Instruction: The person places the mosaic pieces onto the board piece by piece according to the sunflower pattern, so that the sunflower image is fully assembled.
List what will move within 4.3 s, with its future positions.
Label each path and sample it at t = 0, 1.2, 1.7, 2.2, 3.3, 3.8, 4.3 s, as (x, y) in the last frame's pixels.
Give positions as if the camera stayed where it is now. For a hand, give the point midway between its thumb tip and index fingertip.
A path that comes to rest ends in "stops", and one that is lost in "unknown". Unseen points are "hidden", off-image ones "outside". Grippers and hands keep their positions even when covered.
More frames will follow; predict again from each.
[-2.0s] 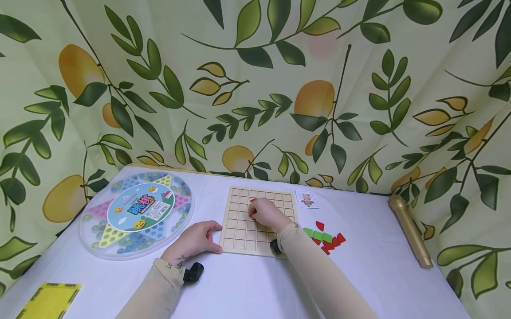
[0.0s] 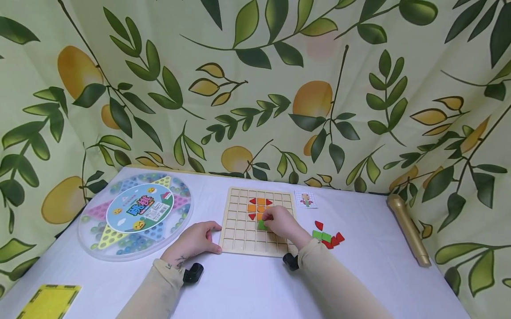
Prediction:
green square tile: (317, 235) hidden (316, 234) (318, 235) (261, 235) stops
right hand: (266, 225) (280, 221) (318, 235) (319, 240) (262, 235) (289, 225) (331, 239)

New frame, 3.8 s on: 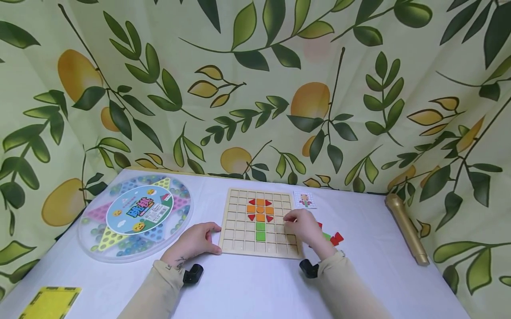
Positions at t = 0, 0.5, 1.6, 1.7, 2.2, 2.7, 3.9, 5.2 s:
green square tile: (327, 237) (324, 236) (265, 243) (261, 243) stops
red quarter-circle tile: (320, 225) (320, 225) (320, 225) (320, 225) (320, 225) (320, 225) (317, 224) (271, 227)
right hand: (288, 225) (330, 239) (269, 243) (266, 245) (263, 239) (267, 220) (321, 230) (274, 227)

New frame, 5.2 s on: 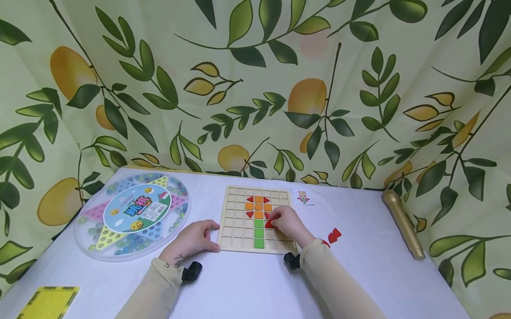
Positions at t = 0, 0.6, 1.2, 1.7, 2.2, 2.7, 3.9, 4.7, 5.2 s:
red quarter-circle tile: (336, 232) (336, 232) (335, 231) (334, 230) (310, 221) (279, 222) stops
right hand: (272, 224) (277, 222) (341, 234) (342, 235) (313, 220) (282, 220) (280, 226) (325, 224) (334, 239)

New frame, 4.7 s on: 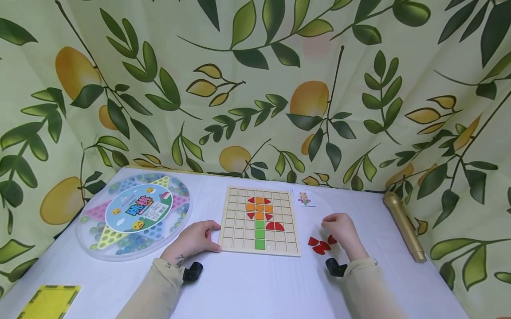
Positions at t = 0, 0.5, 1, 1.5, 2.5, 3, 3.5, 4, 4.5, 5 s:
red quarter-circle tile: (331, 240) (331, 236) (319, 233) (276, 233) (268, 235) stops
red quarter-circle tile: (313, 241) (313, 241) (313, 241) (313, 241) (313, 241) (313, 240) (313, 239) (311, 238) (281, 215) (253, 217)
right hand: (326, 226) (335, 241) (323, 230) (277, 230) (272, 237) (293, 229) (315, 245) (314, 243) (281, 217) (256, 216)

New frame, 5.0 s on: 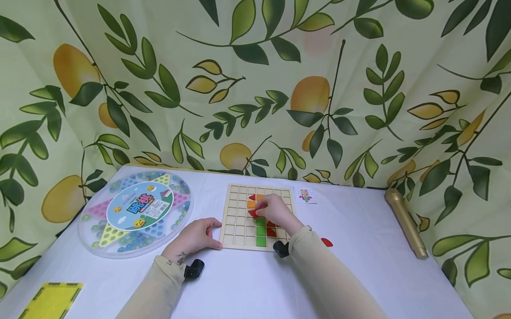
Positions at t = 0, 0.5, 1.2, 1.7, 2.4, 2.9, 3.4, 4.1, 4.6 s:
red quarter-circle tile: (327, 242) (327, 242) (327, 242) (327, 242) (327, 242) (326, 241) (305, 217) (248, 218) (241, 220)
right hand: (257, 214) (250, 217) (251, 220) (251, 221) (319, 236) (330, 249) (300, 220) (251, 219) (243, 221)

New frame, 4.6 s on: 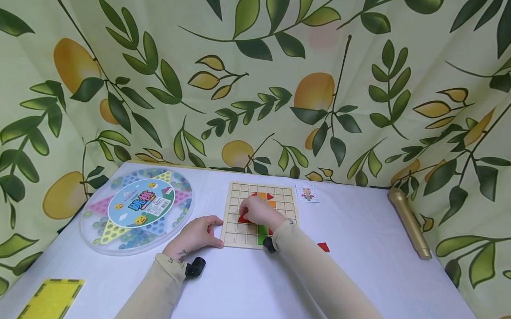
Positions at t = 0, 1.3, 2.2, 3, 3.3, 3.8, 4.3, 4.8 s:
red quarter-circle tile: (324, 246) (324, 246) (323, 247) (280, 228) (258, 228) (252, 228) stops
right hand: (244, 219) (303, 225) (325, 253) (285, 232) (262, 234) (254, 236) stops

